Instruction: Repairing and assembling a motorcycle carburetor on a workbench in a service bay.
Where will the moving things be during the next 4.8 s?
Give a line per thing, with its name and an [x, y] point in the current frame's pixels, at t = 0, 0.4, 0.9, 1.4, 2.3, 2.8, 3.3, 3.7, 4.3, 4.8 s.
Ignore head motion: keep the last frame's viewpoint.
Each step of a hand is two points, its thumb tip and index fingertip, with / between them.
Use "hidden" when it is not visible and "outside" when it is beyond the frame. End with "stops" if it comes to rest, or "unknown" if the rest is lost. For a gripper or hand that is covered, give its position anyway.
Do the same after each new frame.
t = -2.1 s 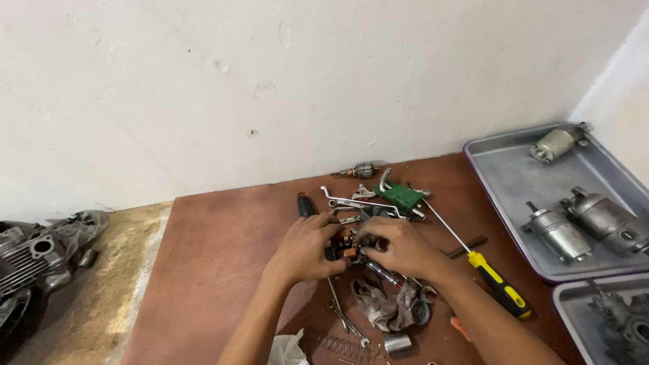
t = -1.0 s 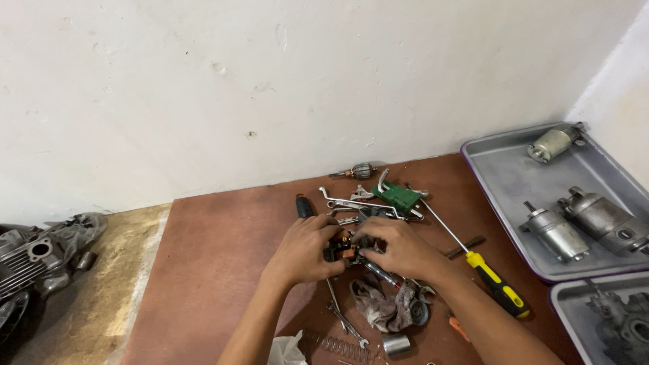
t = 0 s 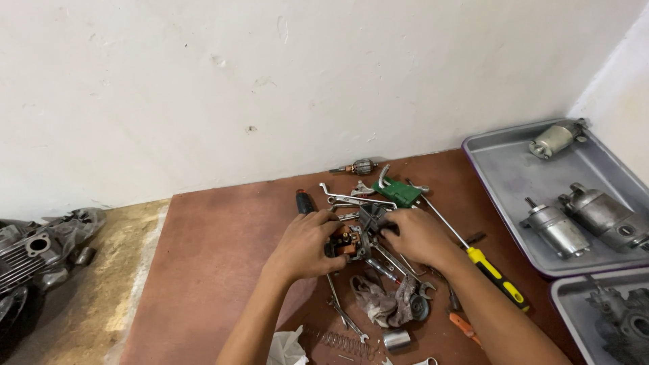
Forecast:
thin metal float pin: [346, 357] [346, 357] hidden hidden [368, 210] [358, 219] [358, 223] stops
right hand: [388, 239]/[386, 229] [379, 296]/[367, 290] outside/[353, 363] [348, 363]/[355, 364] [372, 215]/[373, 205] [359, 223]/[361, 212] [360, 224]/[361, 215] [358, 225]/[359, 215] [359, 228]/[361, 218] [359, 230]/[359, 222]

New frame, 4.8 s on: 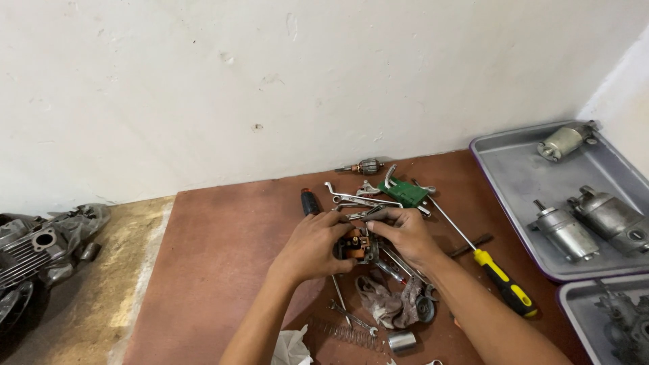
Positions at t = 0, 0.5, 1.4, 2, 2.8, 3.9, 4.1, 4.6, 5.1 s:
right hand: [366, 229]/[366, 221] [367, 229]/[366, 220] [362, 237]/[363, 218] [362, 236]/[365, 221] [363, 236]/[365, 222] [372, 242]/[364, 230] [373, 243]/[365, 233] [363, 253]/[363, 232] [362, 252]/[363, 231]

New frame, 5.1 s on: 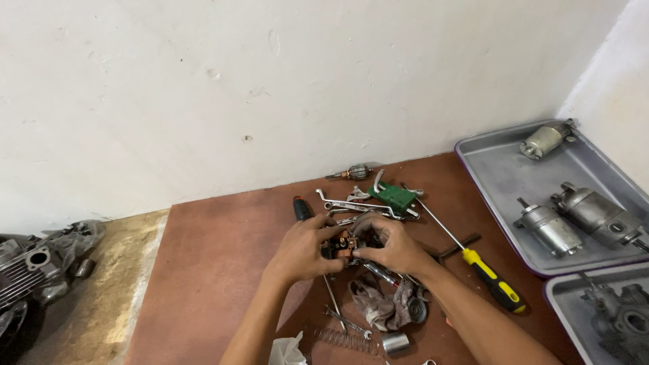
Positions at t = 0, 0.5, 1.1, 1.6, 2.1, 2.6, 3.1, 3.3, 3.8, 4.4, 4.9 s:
left hand: [341, 261]/[340, 231] [344, 281]/[340, 216] [342, 281]/[339, 218] [342, 281]/[338, 218] [341, 280]/[338, 218] stops
right hand: [353, 256]/[354, 236] [355, 263]/[346, 228] [351, 270]/[340, 229] [359, 262]/[356, 232] [358, 254]/[360, 238] [357, 254]/[360, 238] [357, 256]/[357, 248] [356, 255]/[355, 247] [356, 254]/[352, 246] [357, 259]/[344, 232] [357, 257]/[344, 234]

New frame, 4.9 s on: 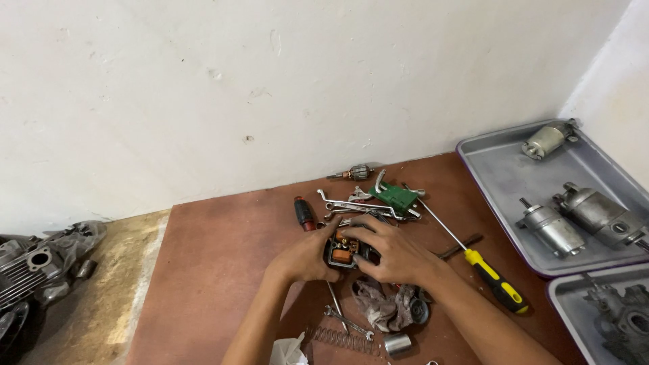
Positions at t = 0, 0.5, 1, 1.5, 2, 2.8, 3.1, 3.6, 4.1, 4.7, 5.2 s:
gray metal carburetor float bowl: hidden hidden hidden [376, 227] [376, 227] [376, 227] [377, 229] [388, 217] [386, 218] [345, 225] [340, 226]
left hand: [337, 280]/[337, 219] [336, 279]/[337, 221] [334, 280]/[336, 222] [327, 280]/[339, 223] [333, 280]/[341, 224] [334, 292]/[332, 222] [336, 292]/[331, 218] [332, 261]/[316, 201] [269, 200]/[299, 180] [326, 229]/[322, 187] [336, 253]/[332, 202]
right hand: [358, 258]/[345, 235] [357, 258]/[345, 233] [362, 252]/[349, 218] [388, 228]/[377, 207] [391, 252]/[370, 211] [407, 242]/[381, 194] [389, 245]/[372, 213] [388, 237]/[384, 195] [380, 240]/[383, 192] [334, 247]/[345, 199] [332, 247]/[340, 201]

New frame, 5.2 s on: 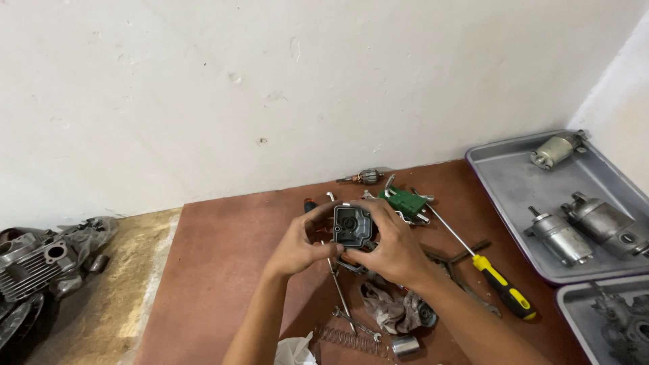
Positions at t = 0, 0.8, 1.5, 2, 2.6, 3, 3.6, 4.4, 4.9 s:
gray metal carburetor float bowl: [352, 226] [351, 228] [360, 226] [369, 227] [360, 242] [359, 242] [361, 239] [358, 244] [358, 246]
left hand: [345, 254]/[343, 203] [344, 253]/[341, 205] [347, 264]/[339, 190] [333, 235]/[321, 184] [329, 234]/[321, 186] [331, 235]/[323, 186] stops
right hand: [343, 247]/[352, 202] [372, 222]/[362, 213] [381, 214]/[367, 207] [371, 250]/[384, 214] [367, 268]/[370, 230] [367, 268]/[367, 234] [369, 263]/[367, 227] [364, 265]/[360, 231] [365, 269]/[363, 235]

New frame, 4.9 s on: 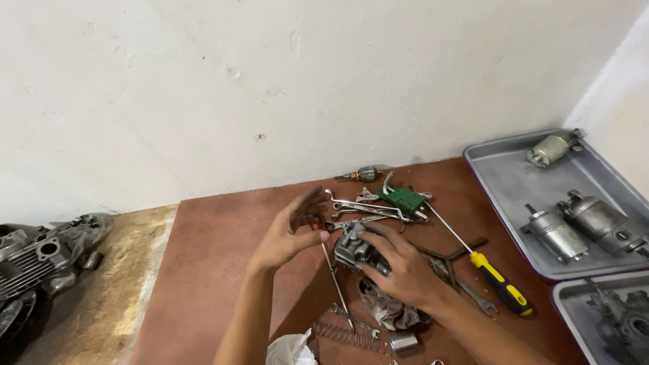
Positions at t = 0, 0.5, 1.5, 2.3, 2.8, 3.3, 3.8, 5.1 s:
carburetor body with orange float: [355, 259] [355, 259] [353, 259] [348, 251] [339, 255] [341, 258] [336, 263] [346, 265]
gray metal carburetor float bowl: [355, 244] [353, 247] [353, 248] [363, 227] [349, 233] [340, 239] stops
left hand: [329, 237]/[323, 187] [328, 237]/[322, 185] [329, 242]/[325, 188] [333, 232]/[317, 188] [305, 205]/[325, 187] [328, 268]/[339, 206] [338, 259]/[350, 215] [330, 218]/[356, 209]
right hand: [361, 268]/[359, 233] [362, 271]/[361, 236] [368, 266]/[350, 243] [360, 255]/[366, 207] [348, 262]/[351, 212] [342, 269]/[338, 218] [346, 277]/[339, 219] [331, 271]/[348, 219]

